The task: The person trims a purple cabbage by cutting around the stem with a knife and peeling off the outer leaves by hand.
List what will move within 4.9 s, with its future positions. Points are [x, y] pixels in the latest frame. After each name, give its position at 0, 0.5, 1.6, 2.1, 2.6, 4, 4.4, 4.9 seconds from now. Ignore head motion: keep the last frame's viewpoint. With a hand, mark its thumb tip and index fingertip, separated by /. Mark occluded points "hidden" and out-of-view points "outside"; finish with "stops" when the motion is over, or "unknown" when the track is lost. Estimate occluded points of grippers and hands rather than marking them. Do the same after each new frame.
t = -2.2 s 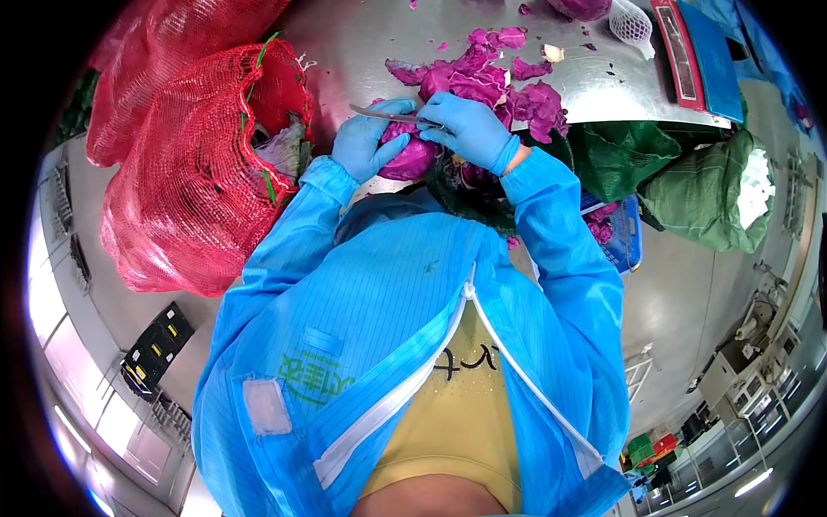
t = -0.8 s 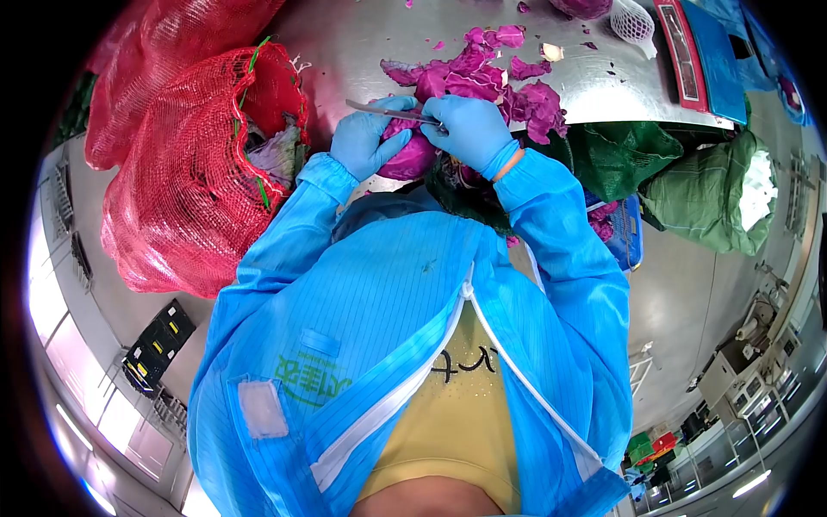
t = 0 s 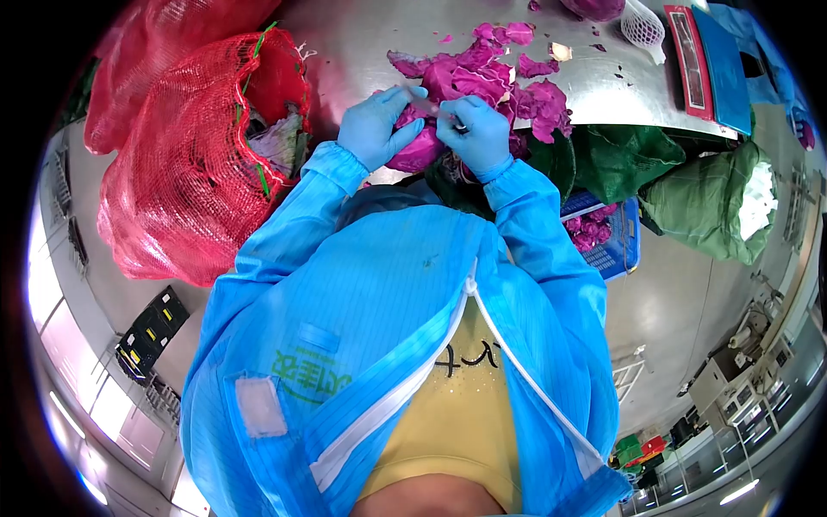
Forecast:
curved knife: [437, 112] [471, 106] [443, 113] [448, 94] [437, 112] [420, 100] [439, 95] [490, 98]
left hand: [419, 127]/[422, 93] [413, 125]/[419, 94] [387, 133]/[416, 114] [390, 128]/[412, 110] [383, 120]/[399, 102] [389, 128]/[408, 111] [391, 130]/[410, 113] [385, 132]/[411, 114]
right hand: [440, 121]/[443, 110] [449, 105]/[459, 96] [424, 132]/[423, 118] [424, 128]/[422, 113] [418, 126]/[414, 104] [411, 148]/[415, 118] [419, 132]/[424, 121] [442, 114]/[447, 112]

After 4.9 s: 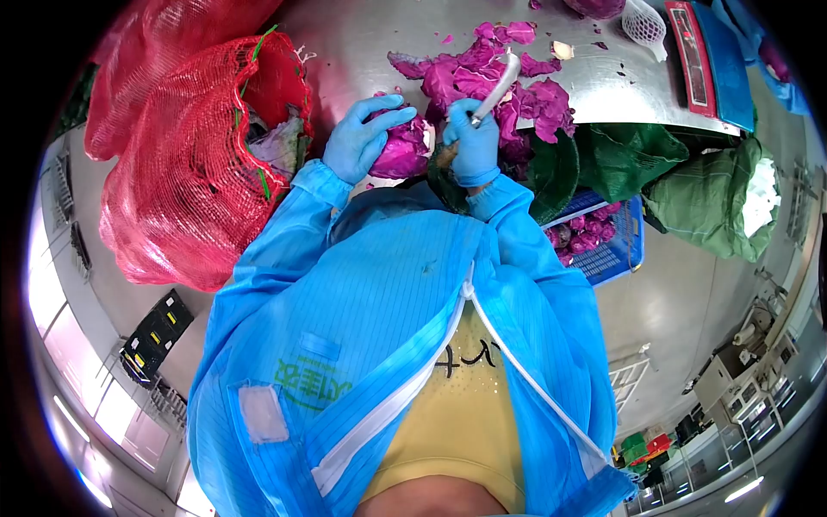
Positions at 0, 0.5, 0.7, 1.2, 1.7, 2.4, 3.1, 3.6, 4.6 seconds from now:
purple cabbage head: [399, 145] [397, 145] [397, 146] [399, 147] [399, 148] [399, 148] [398, 148] [401, 148] [420, 138]
curved knife: [492, 98] [419, 113] [425, 115] [426, 102] [449, 97] [461, 102] [424, 121] [457, 111] [474, 129]
left hand: [386, 134]/[413, 116] [382, 134]/[406, 114] [383, 135]/[405, 114] [384, 137]/[409, 113] [392, 139]/[414, 116] [388, 139]/[418, 117] [388, 140]/[413, 117] [390, 138]/[419, 118] [413, 148]/[421, 116]
right hand: [444, 115]/[449, 113] [410, 144]/[418, 115] [411, 146]/[419, 120] [411, 139]/[421, 121] [425, 131]/[426, 124] [433, 133]/[431, 127] [427, 148]/[428, 129] [432, 141]/[431, 135] [436, 160]/[462, 116]

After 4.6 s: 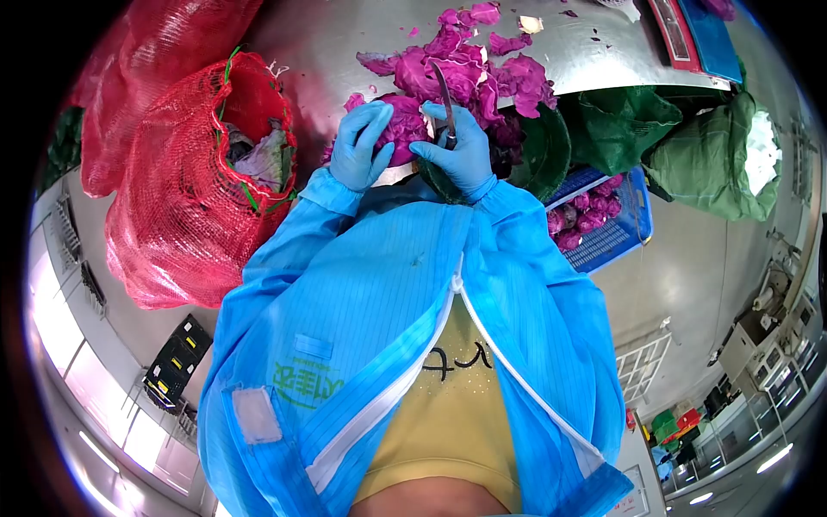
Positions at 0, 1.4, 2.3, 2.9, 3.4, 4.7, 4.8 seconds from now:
purple cabbage head: [394, 131] [397, 120] [395, 91] [386, 86] [389, 103] stops
curved knife: [448, 114] [507, 119] [486, 103] [439, 101] [473, 107] [459, 109] [457, 109]
purple cabbage leaf: hidden hidden [404, 145] [387, 143] [424, 161] [405, 132] [404, 132]
left hand: [391, 142]/[390, 109] [354, 119]/[381, 97] [351, 67]/[407, 70] [329, 89]/[397, 78] [336, 99]/[405, 90] [339, 101]/[416, 107] [339, 101]/[417, 107]
right hand: [414, 150]/[435, 103] [471, 138]/[477, 124] [435, 117]/[459, 94] [394, 135]/[428, 113] [422, 149]/[433, 123] [416, 119]/[419, 127] [415, 121]/[418, 128]

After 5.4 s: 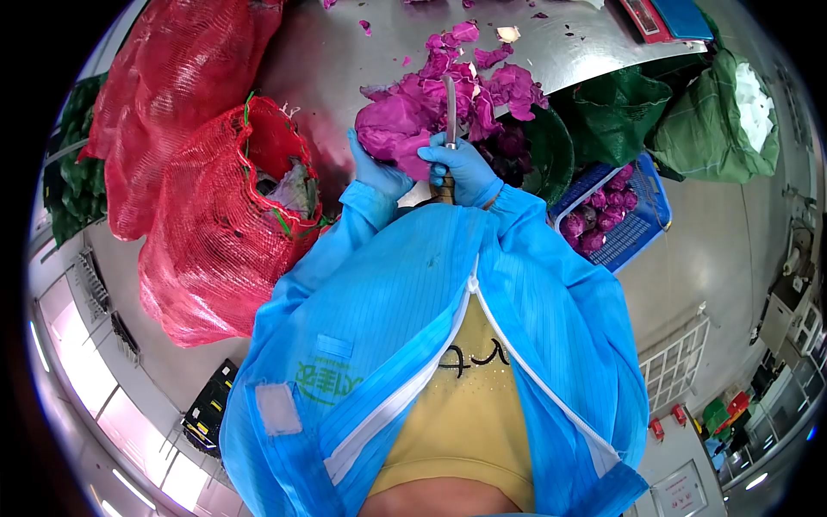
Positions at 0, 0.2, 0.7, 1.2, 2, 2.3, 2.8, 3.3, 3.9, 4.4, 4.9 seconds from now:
curved knife: [451, 123] [485, 125] [469, 107] [449, 103] [449, 94] [460, 92] [432, 94] [445, 93] [438, 104] [418, 110] [428, 115]
purple cabbage leaf: [415, 154] [440, 147] [506, 86] stops
left hand: [348, 129]/[406, 120] [351, 128]/[402, 114] [366, 124]/[438, 124] [367, 136]/[424, 128] [362, 136]/[423, 128] [344, 146]/[412, 139] [346, 143]/[406, 145] [351, 137]/[397, 139] [353, 139]/[396, 134] [354, 129]/[392, 126] [342, 132]/[385, 129]
right hand: [422, 149]/[431, 147] [454, 147]/[464, 141] [449, 138]/[463, 111] [437, 142]/[448, 131] [425, 131]/[439, 97] [433, 116]/[440, 102] [416, 123]/[415, 109] [425, 117]/[424, 110] [411, 140]/[420, 116] [416, 128]/[425, 118] [424, 136]/[435, 129]

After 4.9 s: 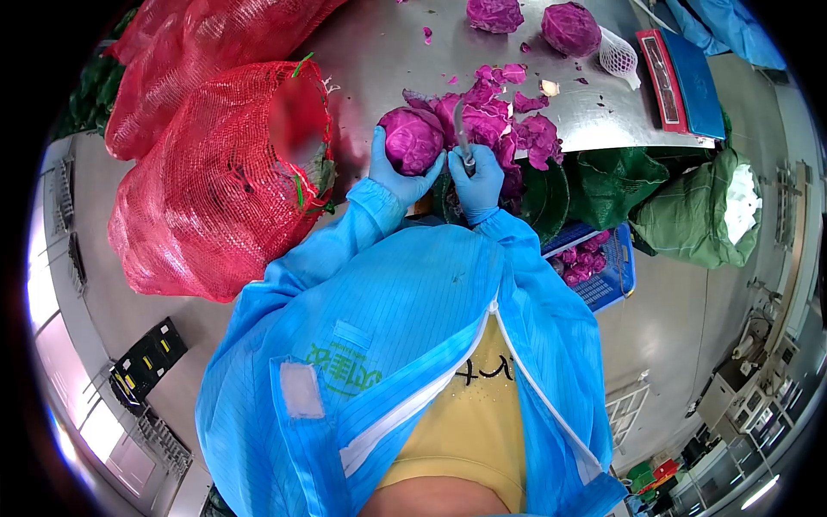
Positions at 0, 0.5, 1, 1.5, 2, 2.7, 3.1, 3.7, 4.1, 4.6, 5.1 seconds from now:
purple cabbage head: [411, 141] [414, 129] [430, 131] [434, 131] [437, 131] [441, 133] [441, 131] [444, 131] [433, 136] [431, 139] [434, 145]
curved knife: [463, 138] [482, 131] [461, 117] [458, 116] [512, 103] [458, 141] [458, 136] [472, 134] [484, 115] [462, 113] [486, 129]
cabbage stem piece: hidden [397, 115] [439, 116] [450, 116] [454, 116] [454, 116] [454, 117] [457, 116] [585, 75] stops
left hand: [378, 126]/[414, 137] [433, 151]/[384, 112] [438, 162]/[401, 100] [444, 166]/[403, 94] [446, 164]/[415, 107] [448, 160]/[420, 99] [448, 159]/[421, 99] [448, 158]/[427, 98] [442, 164]/[419, 106] [445, 170]/[415, 110] [446, 173]/[419, 114]
right hand: [452, 156]/[463, 153] [463, 153]/[483, 128] [437, 147]/[466, 108] [453, 137]/[466, 110] [494, 119]/[504, 117] [465, 164]/[474, 158] [467, 162]/[478, 159] [477, 148]/[488, 144] [480, 139]/[490, 137] [447, 146]/[463, 133] [454, 146]/[465, 142]

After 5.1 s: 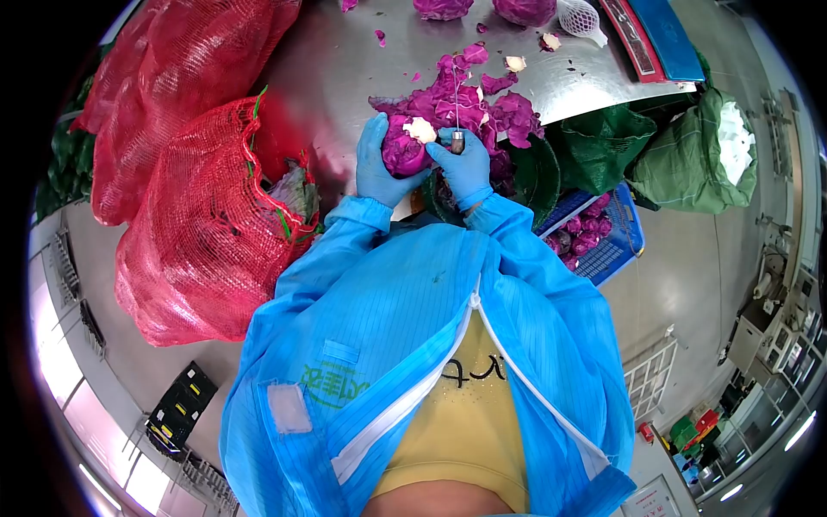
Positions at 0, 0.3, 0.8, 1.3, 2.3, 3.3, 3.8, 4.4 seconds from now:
purple cabbage head: [408, 146] [408, 146] [409, 150] [409, 148] [413, 152] [433, 146] [425, 148] [424, 149]
curved knife: [457, 119] [458, 121] [457, 125] [455, 119] [421, 125] [485, 112] [479, 118] [488, 128]
left hand: [428, 171]/[386, 119] [428, 173]/[388, 120] [429, 176]/[388, 125] [429, 176]/[391, 125] [428, 177]/[417, 131] [450, 169]/[470, 148] [429, 169]/[452, 151] [425, 170]/[445, 144]
right hand: [429, 144]/[439, 137] [434, 151]/[441, 141] [439, 150]/[446, 139] [433, 147]/[437, 149] [432, 162]/[442, 131] [475, 146]/[479, 138] [459, 144]/[469, 142] [465, 152]/[469, 150]

